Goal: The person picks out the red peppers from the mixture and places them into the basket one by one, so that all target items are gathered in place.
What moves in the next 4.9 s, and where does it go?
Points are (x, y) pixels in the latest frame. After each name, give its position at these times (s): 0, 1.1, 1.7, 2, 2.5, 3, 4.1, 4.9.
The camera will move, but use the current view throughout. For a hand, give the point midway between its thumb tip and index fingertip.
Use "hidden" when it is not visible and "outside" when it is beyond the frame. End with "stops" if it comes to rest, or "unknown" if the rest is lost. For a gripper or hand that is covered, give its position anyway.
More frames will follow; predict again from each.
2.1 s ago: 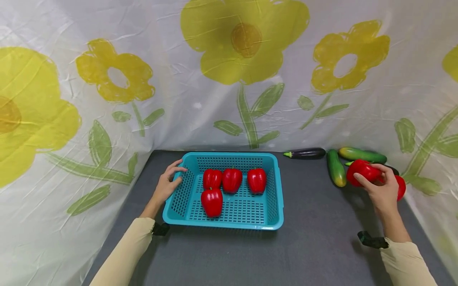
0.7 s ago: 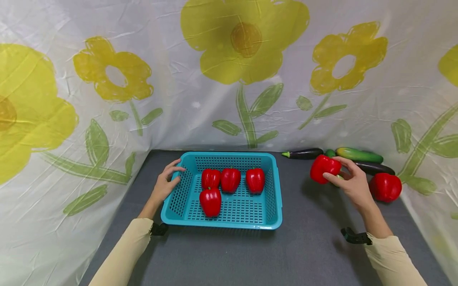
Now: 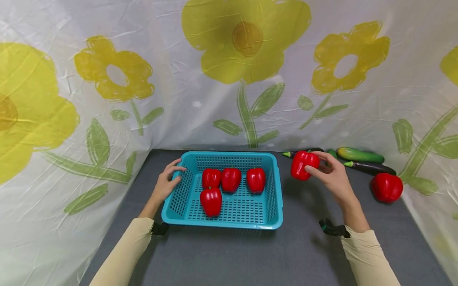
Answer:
red bell pepper: (305, 165) (265, 163) (249, 171) (245, 176) (240, 184) (234, 194) (233, 208) (233, 208)
right hand: (300, 160) (262, 156) (246, 163) (241, 168) (236, 176) (229, 185) (231, 184) (225, 197)

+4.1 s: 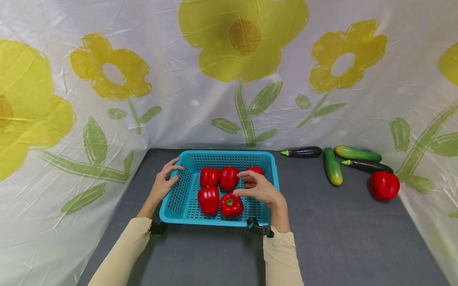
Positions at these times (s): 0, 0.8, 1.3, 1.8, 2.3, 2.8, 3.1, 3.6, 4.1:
red bell pepper: (231, 206) (231, 206) (232, 205) (232, 200) (230, 192) (230, 186) (230, 185) (231, 176) (230, 175)
right hand: (229, 183) (223, 196) (220, 200) (221, 193) (222, 183) (225, 176) (226, 176) (228, 168) (226, 173)

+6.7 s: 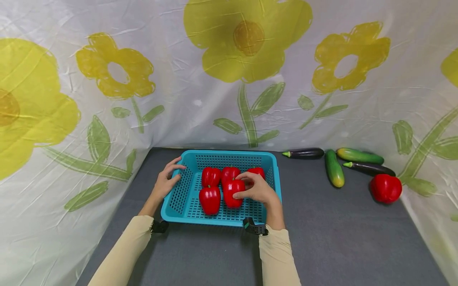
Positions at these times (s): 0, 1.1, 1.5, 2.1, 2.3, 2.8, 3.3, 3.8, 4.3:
red bell pepper: (234, 194) (235, 201) stops
right hand: (227, 186) (225, 188) (229, 184) (243, 180) (251, 178) (272, 175) (286, 173) (304, 180) (329, 181)

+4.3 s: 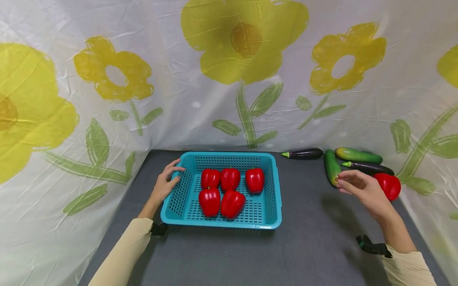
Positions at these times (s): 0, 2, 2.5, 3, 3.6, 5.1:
red bell pepper: (386, 187) (384, 188) (384, 187) (382, 185) (369, 179) (332, 168)
right hand: (329, 181) (372, 173) (371, 175) (371, 174) (362, 171) (324, 161)

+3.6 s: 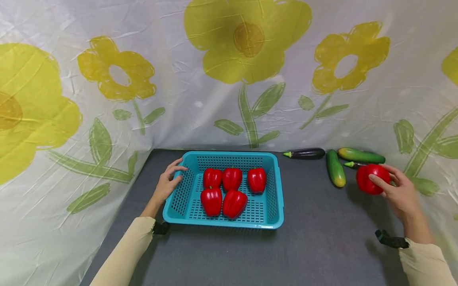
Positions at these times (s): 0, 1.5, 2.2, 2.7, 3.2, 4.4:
red bell pepper: (372, 179) (334, 168) (313, 175) (298, 175) (281, 179) hidden
right hand: (364, 171) (326, 161) (307, 167) (292, 167) (275, 171) unknown

